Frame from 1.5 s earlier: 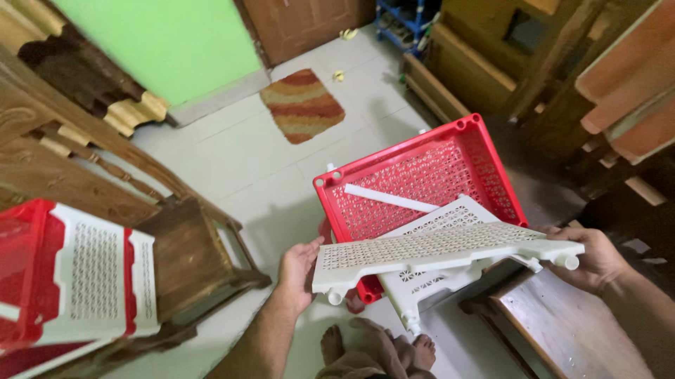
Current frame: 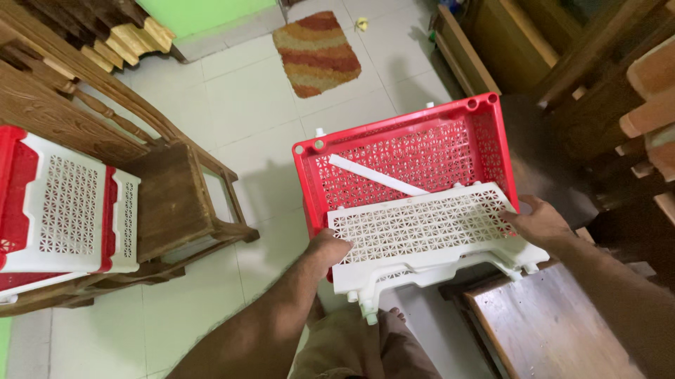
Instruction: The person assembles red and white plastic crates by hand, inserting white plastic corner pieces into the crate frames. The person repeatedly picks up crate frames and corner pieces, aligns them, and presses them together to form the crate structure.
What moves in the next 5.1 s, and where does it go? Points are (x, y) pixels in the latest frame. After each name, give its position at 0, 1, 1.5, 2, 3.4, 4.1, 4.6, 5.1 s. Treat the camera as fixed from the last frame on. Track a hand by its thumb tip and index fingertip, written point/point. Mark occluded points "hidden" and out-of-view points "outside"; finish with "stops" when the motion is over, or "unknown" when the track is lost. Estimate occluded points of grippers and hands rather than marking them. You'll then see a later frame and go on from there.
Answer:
white perforated plastic side panel: (424, 232) (439, 214) stops
red and white two-tier crate rack: (58, 216) (58, 216) (58, 216) (58, 216) (68, 216) (47, 218) (35, 220) (56, 209)
left hand: (352, 244)/(347, 241) (89, 287)/(97, 269) outside outside outside outside outside outside
right hand: (502, 216)/(518, 200) (218, 242)/(242, 208) outside/(4, 299) outside outside outside outside (7, 273)/outside

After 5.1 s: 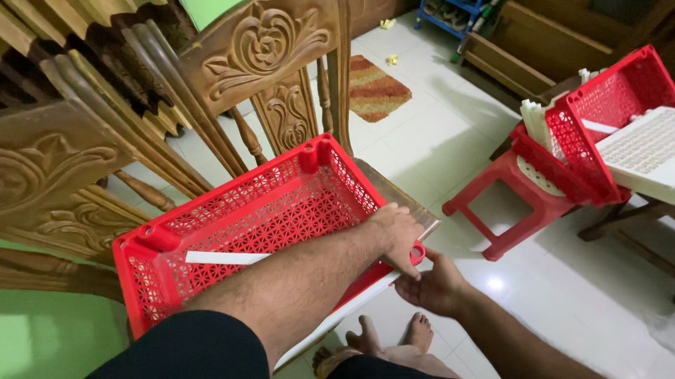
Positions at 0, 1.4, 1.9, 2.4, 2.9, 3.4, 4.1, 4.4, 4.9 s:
red and white two-tier crate rack: (264, 242) (275, 232) (265, 219) (265, 222) (260, 216) (265, 223) (265, 231) (268, 231) (271, 237)
left hand: (413, 281)/(408, 237) (414, 257)/(404, 248) (393, 212)/(393, 205) (397, 239)/(386, 216) (394, 233)/(383, 210) (402, 230)/(386, 212) (404, 220)/(387, 202) (396, 226)/(380, 212) (337, 185)/(320, 161)
right hand: (421, 247)/(400, 269) (385, 241)/(374, 248) (382, 209)/(372, 215) (378, 206)/(368, 213) (377, 202)/(368, 211) (378, 200)/(367, 210) (378, 198)/(367, 210) (383, 197)/(372, 211) (401, 199)/(395, 218)

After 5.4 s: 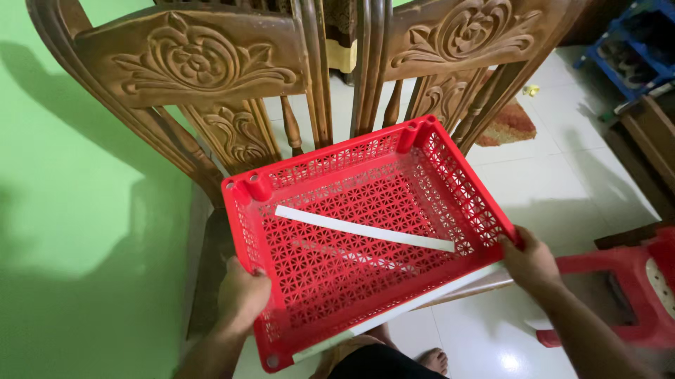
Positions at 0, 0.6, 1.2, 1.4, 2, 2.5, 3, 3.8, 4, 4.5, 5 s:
red and white two-tier crate rack: (364, 237) (377, 236) (372, 241) (375, 239) (367, 240) (361, 236) (364, 228) (372, 226) (374, 224) (369, 228) (391, 216)
left hand: (266, 268)/(246, 264) (416, 283)/(406, 275) (401, 291)/(401, 279) (426, 296)/(401, 283) (423, 302)/(403, 288) (424, 301)/(408, 284) (454, 307)/(432, 294) (422, 288)/(383, 223) (422, 286)/(383, 222) (420, 287)/(382, 221) (523, 293)/(534, 231)
right hand: (502, 237)/(510, 231) (518, 278)/(514, 228) (510, 278)/(496, 257) (505, 296)/(490, 260) (511, 290)/(522, 229) (514, 231)/(523, 234) (516, 225)/(512, 231) (491, 216)/(499, 219) (493, 215)/(500, 221) (509, 213)/(492, 226) (528, 267)/(530, 239)

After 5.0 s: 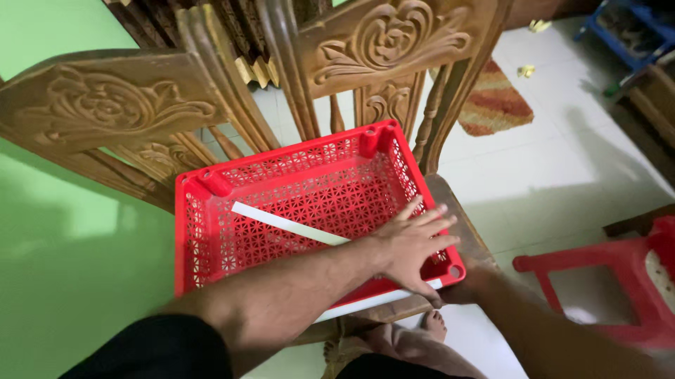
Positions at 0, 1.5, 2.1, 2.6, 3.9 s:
red and white two-tier crate rack: (311, 226) (314, 225) (315, 226) (320, 229) (331, 265)
left hand: (434, 300)/(449, 234) (457, 294)/(452, 261) (461, 292)/(458, 260) (354, 251)/(339, 214) (218, 317)/(219, 320)
right hand: (450, 270)/(458, 240) (408, 249)/(418, 255) (428, 241)/(415, 248) (445, 258)/(428, 260) (262, 339)/(243, 358)

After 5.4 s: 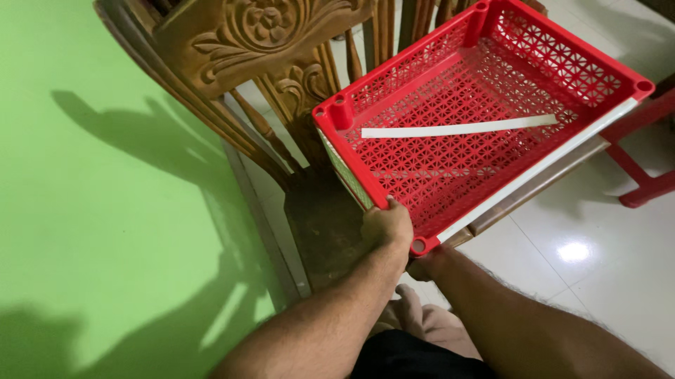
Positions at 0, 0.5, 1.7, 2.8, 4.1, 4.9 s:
red and white two-tier crate rack: (469, 132) (468, 128) (477, 116) (429, 123) (453, 122) (484, 112)
left hand: (391, 196)/(391, 213) (391, 194)/(387, 211) (385, 186)/(389, 203) (398, 252)/(371, 233) (402, 256)/(377, 230) (414, 231)/(390, 222)
right hand: (402, 214)/(389, 221) (403, 216)/(390, 223) (415, 215)/(402, 229) (401, 252)/(364, 239) (407, 252)/(373, 242) (656, 71)/outside

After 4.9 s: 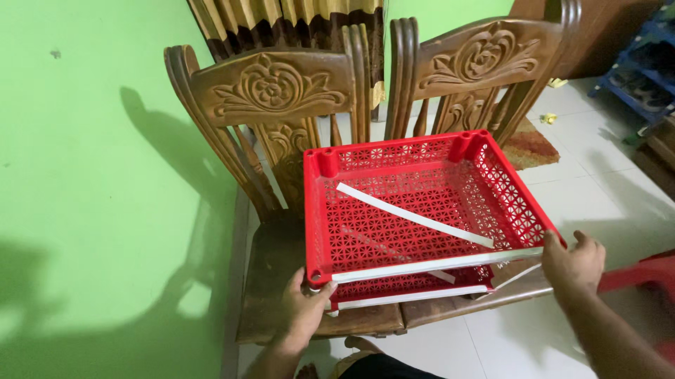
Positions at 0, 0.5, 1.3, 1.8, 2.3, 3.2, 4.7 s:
left hand: (333, 281)/(322, 269) (313, 259)/(309, 268) (418, 138)/(410, 140) (430, 148)/(425, 157) (447, 160)/(444, 170) (445, 173)/(446, 179) (464, 147)/(454, 160)
right hand: (543, 235)/(568, 239) (545, 251)/(553, 263) (506, 174)/(511, 178) (492, 150)/(496, 159) (493, 154)/(499, 158) (499, 148)/(501, 171) (516, 161)/(504, 176)

